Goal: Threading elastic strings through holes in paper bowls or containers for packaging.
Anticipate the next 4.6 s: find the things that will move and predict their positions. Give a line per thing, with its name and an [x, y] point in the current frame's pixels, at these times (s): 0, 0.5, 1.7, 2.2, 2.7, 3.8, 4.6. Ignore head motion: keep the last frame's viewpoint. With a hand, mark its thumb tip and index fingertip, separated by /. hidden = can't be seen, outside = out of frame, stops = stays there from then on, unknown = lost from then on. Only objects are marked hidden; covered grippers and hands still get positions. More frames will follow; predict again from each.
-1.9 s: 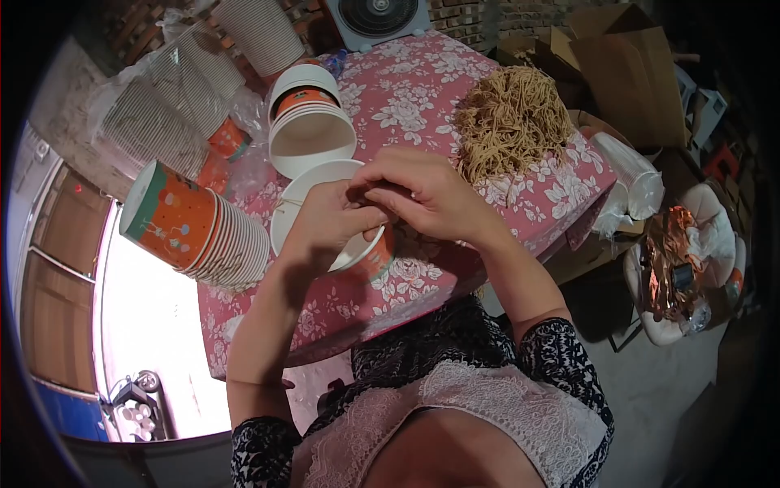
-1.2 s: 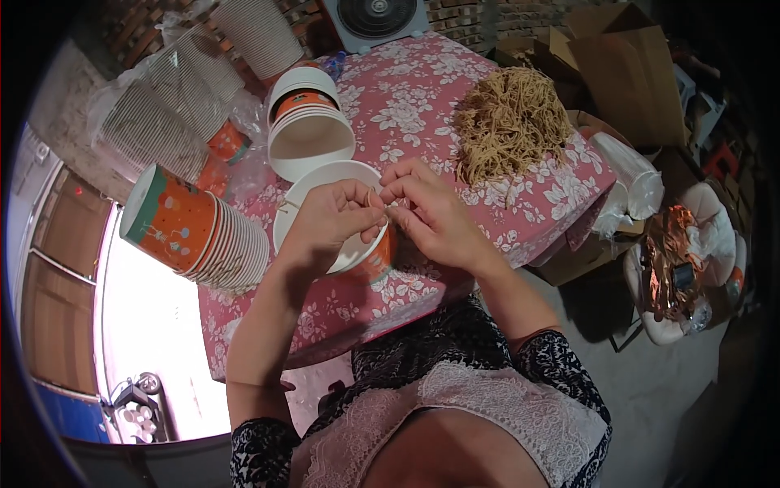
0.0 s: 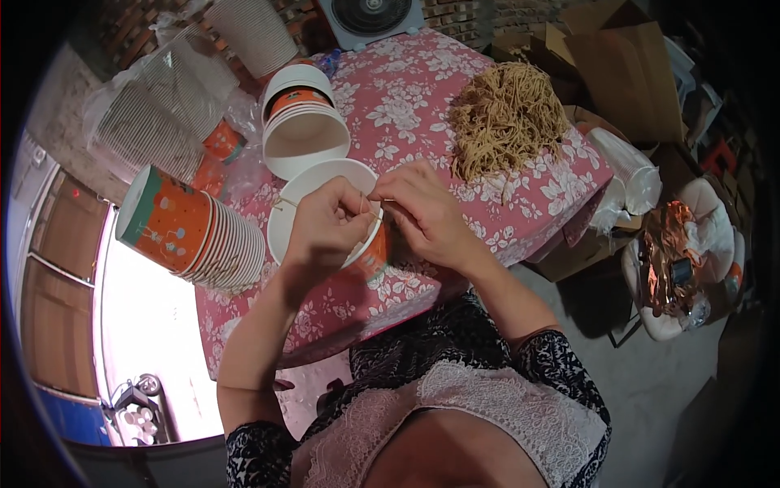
tan elastic string: [369, 203] [368, 204] [368, 210] [370, 219] [365, 217] [370, 220] [322, 204]
left hand: [369, 216]/[361, 214] [360, 211]/[352, 215] [368, 212]/[359, 216] [355, 210]/[350, 217] [355, 204]/[351, 208] [360, 230]/[357, 229] [368, 235]/[371, 229]
right hand: [390, 211]/[381, 198] [380, 205]/[378, 198] [385, 205]/[391, 202] [401, 224]/[406, 221] [395, 228]/[395, 222] [391, 228]/[393, 222] [387, 233]/[383, 222]

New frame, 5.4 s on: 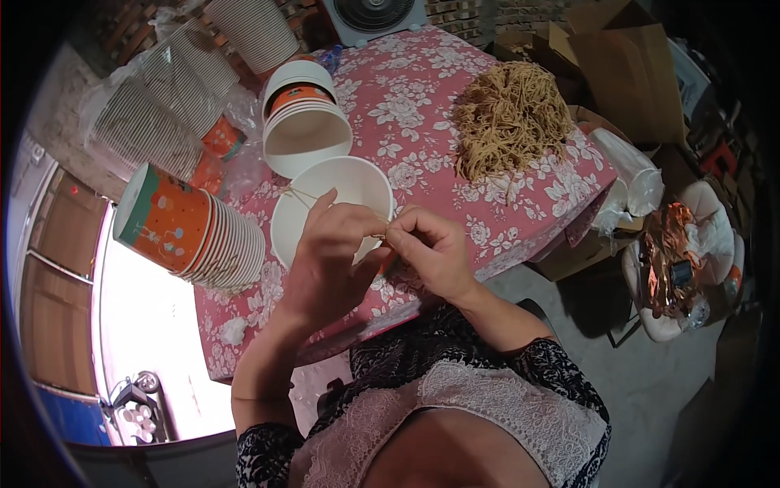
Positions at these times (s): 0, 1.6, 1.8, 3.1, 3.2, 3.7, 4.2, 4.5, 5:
orange and green paper bucket: [334, 218] [267, 219] [239, 254] [86, 217] [93, 206] [103, 180] [161, 216] stops
tan elastic string: [311, 199] hidden hidden hidden hidden [160, 286] [160, 286] [160, 286] hidden
left hand: [379, 247]/[380, 236] [291, 299]/[282, 289] [283, 338]/[254, 320] [310, 322]/[311, 315] [307, 322]/[308, 314] [310, 314]/[313, 305] [316, 315]/[318, 306] [323, 316]/[326, 307] [325, 298]/[322, 289]
right hand: [390, 235]/[389, 239] [405, 238]/[400, 201] [322, 275]/[304, 241] [69, 201]/[68, 164] [72, 180]/[77, 145] [80, 151]/[98, 115] [108, 163]/[121, 146] [140, 180]/[151, 167] [271, 117]/[272, 119]

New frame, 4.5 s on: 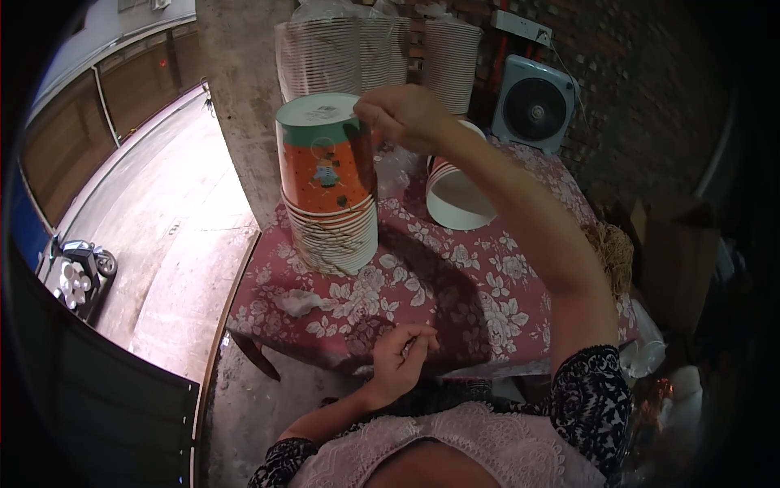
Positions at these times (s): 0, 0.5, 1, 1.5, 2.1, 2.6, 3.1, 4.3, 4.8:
orange and green paper bucket: [461, 199] [461, 199] [454, 198] [446, 199] [450, 210] [432, 243] [471, 254] [514, 262] [484, 257]
tan elastic string: hidden hidden hidden hidden hidden hidden [558, 297] [529, 299] [503, 268]
left hand: [424, 337]/[431, 331] [428, 324]/[430, 316] [456, 176]/[459, 168] [453, 169]/[458, 164] [457, 180]/[478, 169] [444, 203]/[451, 201] [464, 208]/[467, 197] [518, 300]/[528, 284] [500, 261]/[502, 263]
right hand: [357, 111]/[361, 110] [478, 164]/[468, 164] [541, 309]/[531, 312] [546, 314]/[534, 312] [547, 315]/[537, 315] [580, 313]/[581, 306] [557, 313]/[557, 311] [539, 303]/[531, 302] [506, 272]/[501, 275]

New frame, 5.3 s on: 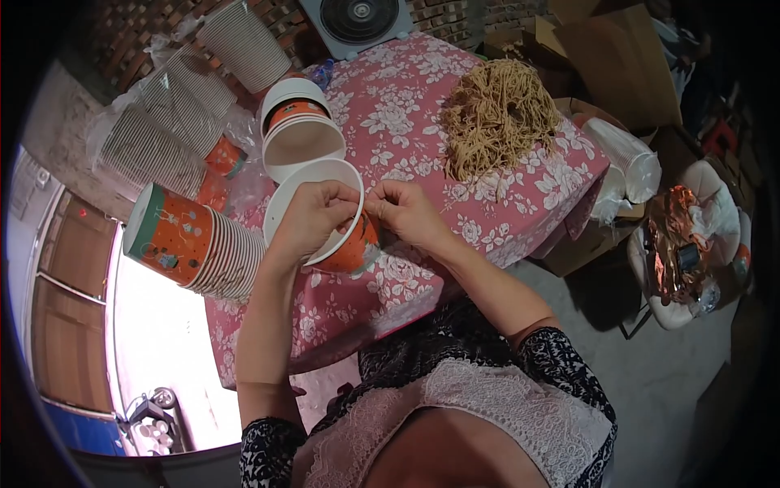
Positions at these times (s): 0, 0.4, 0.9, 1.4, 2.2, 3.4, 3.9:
tan elastic string: [364, 200] [366, 202] [381, 198] [374, 200] [370, 207] [391, 248] [400, 253]
left hand: [354, 206]/[361, 204] [358, 209]/[360, 211] [297, 192]/[299, 192] [270, 217]/[277, 228] [359, 211]/[357, 215] [376, 246]/[387, 264] [385, 248]/[386, 269]
right hand: [364, 202]/[366, 207] [364, 207]/[370, 212] [388, 201]/[392, 212] [377, 206]/[380, 217] [367, 211]/[372, 220] [413, 243]/[386, 216] [406, 258]/[405, 259]

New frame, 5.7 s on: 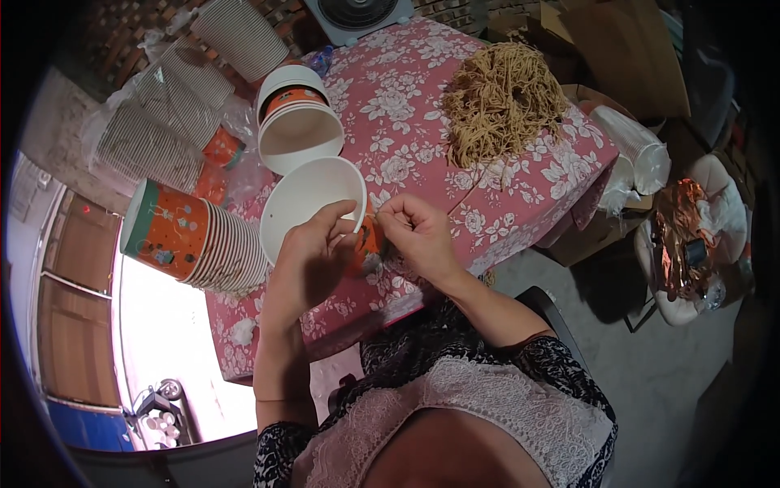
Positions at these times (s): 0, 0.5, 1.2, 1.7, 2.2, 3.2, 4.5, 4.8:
tan elastic string: hidden [459, 205] [454, 212] [451, 220] [460, 209] [457, 209] [369, 213] [370, 189]
left hand: [346, 233]/[354, 210] [346, 209]/[354, 197] [373, 235]/[366, 237] [379, 281]/[363, 248] [337, 202]/[345, 197] [358, 220]/[366, 214] [353, 194]/[357, 198] [362, 198]/[363, 198]

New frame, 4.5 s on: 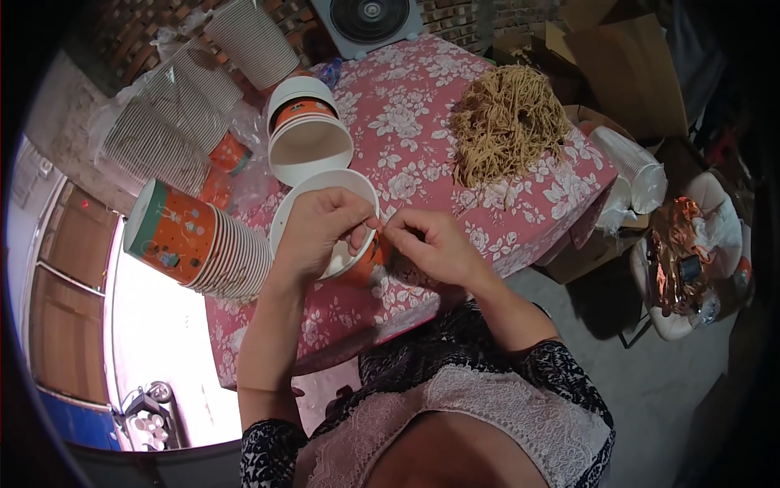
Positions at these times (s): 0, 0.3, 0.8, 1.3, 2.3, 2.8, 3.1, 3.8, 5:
orange and green paper bucket: [329, 227] [330, 226] [336, 223] [337, 222] [338, 207] [339, 201] [338, 201] [343, 200] [347, 196]
tan elastic string: [379, 228] [382, 205] [385, 199] [389, 205] [375, 197] [372, 200] [373, 197] [379, 195] [379, 191]
left hand: [365, 208]/[368, 213] [374, 213]/[374, 213] [379, 208]/[376, 209] [381, 209]/[377, 209] [371, 206]/[368, 200] [364, 210]/[362, 205] [365, 206]/[363, 203] [370, 198]/[370, 200] [372, 200]/[369, 192]
right hand: [392, 232]/[394, 238] [405, 193]/[392, 184] [407, 183]/[383, 180] [398, 211]/[400, 204] [389, 220]/[380, 203] [387, 207]/[374, 201] [387, 211]/[379, 204] [393, 210]/[394, 204] [397, 199]/[386, 191]

